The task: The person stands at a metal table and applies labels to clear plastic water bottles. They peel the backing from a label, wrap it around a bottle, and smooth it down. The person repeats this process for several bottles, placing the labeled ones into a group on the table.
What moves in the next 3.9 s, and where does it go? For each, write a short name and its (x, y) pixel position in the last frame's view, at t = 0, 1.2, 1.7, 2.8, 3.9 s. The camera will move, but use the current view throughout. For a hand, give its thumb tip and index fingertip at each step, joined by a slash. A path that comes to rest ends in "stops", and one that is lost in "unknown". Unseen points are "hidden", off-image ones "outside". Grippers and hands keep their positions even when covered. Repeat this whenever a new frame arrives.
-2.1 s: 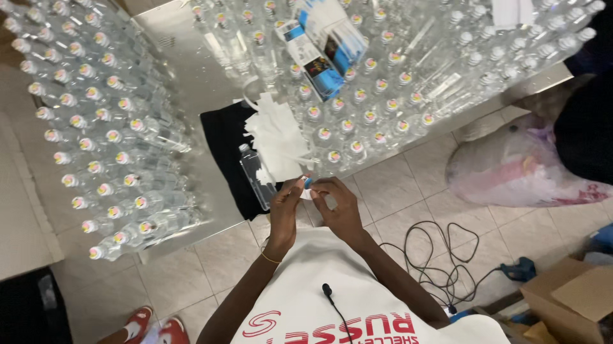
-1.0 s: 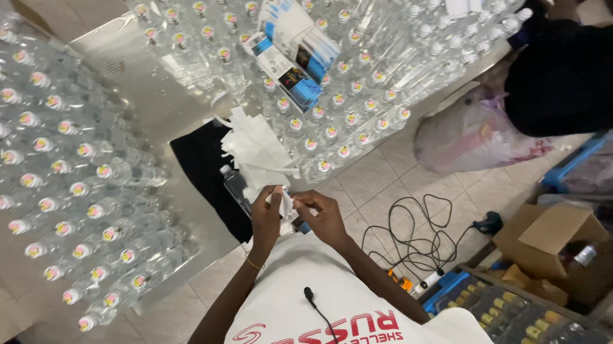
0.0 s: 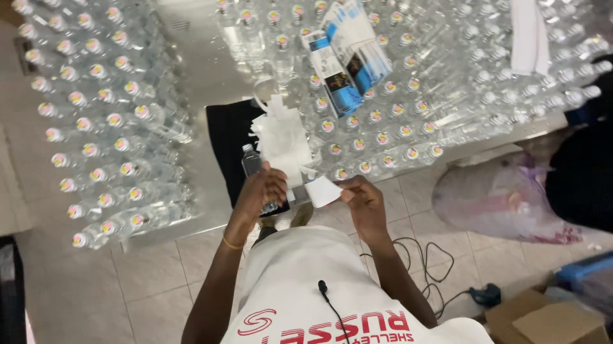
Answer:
blue, black and white label: (323, 191) (266, 198) (261, 197) (257, 196) (269, 196)
left hand: (266, 164)/(285, 177) (258, 204)/(259, 204) (248, 202)/(254, 209) (246, 204)/(246, 206) (259, 197)/(259, 204)
right hand: (347, 188)/(344, 189) (286, 210)/(282, 203) (280, 198)/(280, 200) (276, 192)/(276, 196) (280, 193)/(285, 196)

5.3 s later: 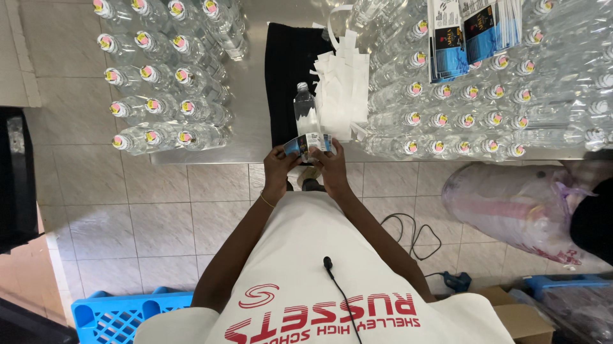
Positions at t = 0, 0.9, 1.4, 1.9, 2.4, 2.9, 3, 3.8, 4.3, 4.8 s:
clear plastic water bottle: (306, 118) (276, 132) (262, 121) (253, 112) (268, 109) (290, 102) (289, 102) (240, 73) (225, 57) (225, 57)
blue, black and white label: (307, 144) (303, 143) (275, 139) (248, 140) (264, 140) (282, 126) (281, 124) (244, 86) hidden hidden
left hand: (298, 152)/(292, 146) (293, 127)/(270, 118) (277, 130)/(227, 102) (266, 169)/(227, 144) (279, 151)/(253, 121) (294, 139)/(275, 107) (293, 133)/(275, 104) (271, 155)/(264, 133) (283, 151)/(282, 139) (356, 116)/(364, 109)
right hand: (312, 146)/(333, 139) (296, 159)/(314, 126) (270, 152)/(271, 116) (246, 146)/(247, 112) (256, 151)/(255, 105) (276, 133)/(287, 110) (273, 133)/(281, 99) (230, 79)/(246, 56) (225, 80)/(249, 53) (443, 75)/(442, 57)

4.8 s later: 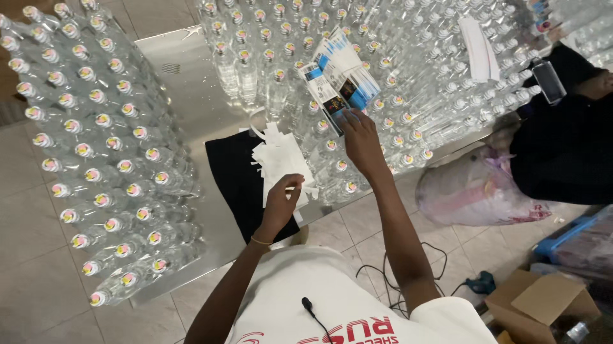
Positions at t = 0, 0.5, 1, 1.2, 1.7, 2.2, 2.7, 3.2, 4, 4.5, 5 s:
clear plastic water bottle: (226, 69) (226, 69) (226, 69) (226, 69) (222, 72) (233, 161) (265, 213) (250, 189) stops
blue, black and white label: (326, 96) (326, 101) (328, 108) (363, 116) (342, 169) (296, 166) (273, 185) (263, 184) (275, 195) (278, 194) (281, 201)
left hand: (299, 184)/(303, 177) (355, 203)/(340, 181) (357, 204)/(339, 182) (296, 154)/(283, 144) (236, 73)/(209, 54) (235, 150)/(209, 142) (254, 186)/(244, 181) (235, 183)/(240, 180) (268, 194)/(269, 189) (272, 197)/(272, 193) (267, 200)/(266, 197)
right hand: (345, 131)/(338, 120) (348, 126)/(347, 125) (351, 129)/(353, 128) (374, 124)/(378, 125) (378, 196)/(384, 193) (333, 181)/(343, 179) (308, 197)/(311, 193) (294, 197)/(311, 176) (278, 200)/(273, 183) (280, 199)/(275, 184) (285, 201)/(283, 188)

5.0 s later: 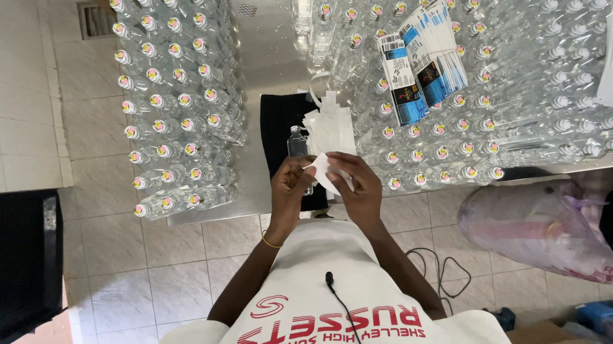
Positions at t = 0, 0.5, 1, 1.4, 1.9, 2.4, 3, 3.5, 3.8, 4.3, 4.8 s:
blue, black and white label: (323, 172) (322, 176) (335, 155) (314, 160) (313, 170) (317, 171) (317, 172) (314, 173) (313, 174) (318, 176) (311, 175)
left hand: (310, 167)/(310, 164) (313, 167)/(311, 158) (322, 183)/(310, 153) (299, 166)/(297, 158) (301, 176)/(300, 166) (305, 174)/(304, 167) (304, 167)/(306, 162) (309, 170)/(307, 165) (310, 171)/(308, 166) (314, 173)/(314, 167) (302, 171)/(304, 165)
right hand: (327, 174)/(329, 160) (321, 171)/(323, 158) (364, 139)/(369, 132) (333, 164)/(343, 149) (306, 179)/(306, 163) (311, 177)/(310, 166) (315, 176)/(318, 158) (316, 175)/(314, 161) (318, 172)/(315, 162) (321, 167)/(316, 162) (325, 163)/(323, 159)

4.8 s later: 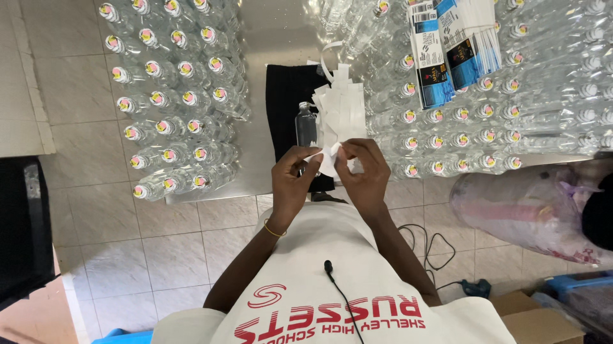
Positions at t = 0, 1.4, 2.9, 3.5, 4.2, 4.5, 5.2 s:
blue, black and white label: (328, 161) (332, 151) (349, 139) (311, 153) (308, 161) stops
left hand: (319, 155)/(321, 149) (325, 159)/(323, 139) (342, 161)/(336, 139) (302, 156)/(300, 156) (304, 157)/(299, 175) stops
right hand: (343, 148)/(342, 144) (339, 152)/(338, 145) (367, 143)/(367, 137) (331, 188)/(326, 176) (326, 163)/(327, 165) stops

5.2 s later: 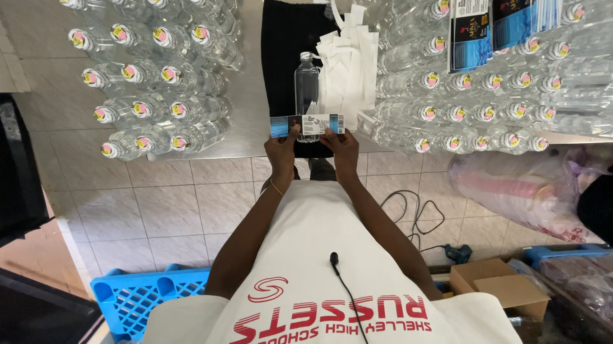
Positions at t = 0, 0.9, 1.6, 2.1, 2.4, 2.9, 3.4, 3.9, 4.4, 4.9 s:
clear plastic water bottle: (306, 95) (296, 99) (274, 119) (311, 97) (293, 115) (236, 104) (228, 63) stops
blue, black and white label: (306, 125) (316, 125) (308, 133) (291, 117) (287, 122) (249, 115) hidden hidden hidden hidden
clear plastic water bottle: hidden hidden hidden hidden hidden hidden hidden outside outside (311, 112)
blue, black and white label: hidden hidden hidden hidden hidden hidden outside outside outside (388, 61)
left hand: (300, 119)/(296, 141) (296, 133)/(289, 122) (308, 119)/(282, 95) (278, 154)/(268, 127) (296, 145)/(265, 113) (265, 126)/(222, 104) (282, 127)/(278, 115) outside outside (319, 91)/(298, 83)
right hand: (327, 128)/(326, 128) (317, 140)/(348, 115) (294, 152)/(311, 106) (292, 127)/(302, 93) (265, 140)/(278, 90) (240, 111)/(255, 78) (241, 92)/(254, 57) (450, 62)/(472, 31) (443, 69)/(451, 46) (416, 103)/(424, 91)

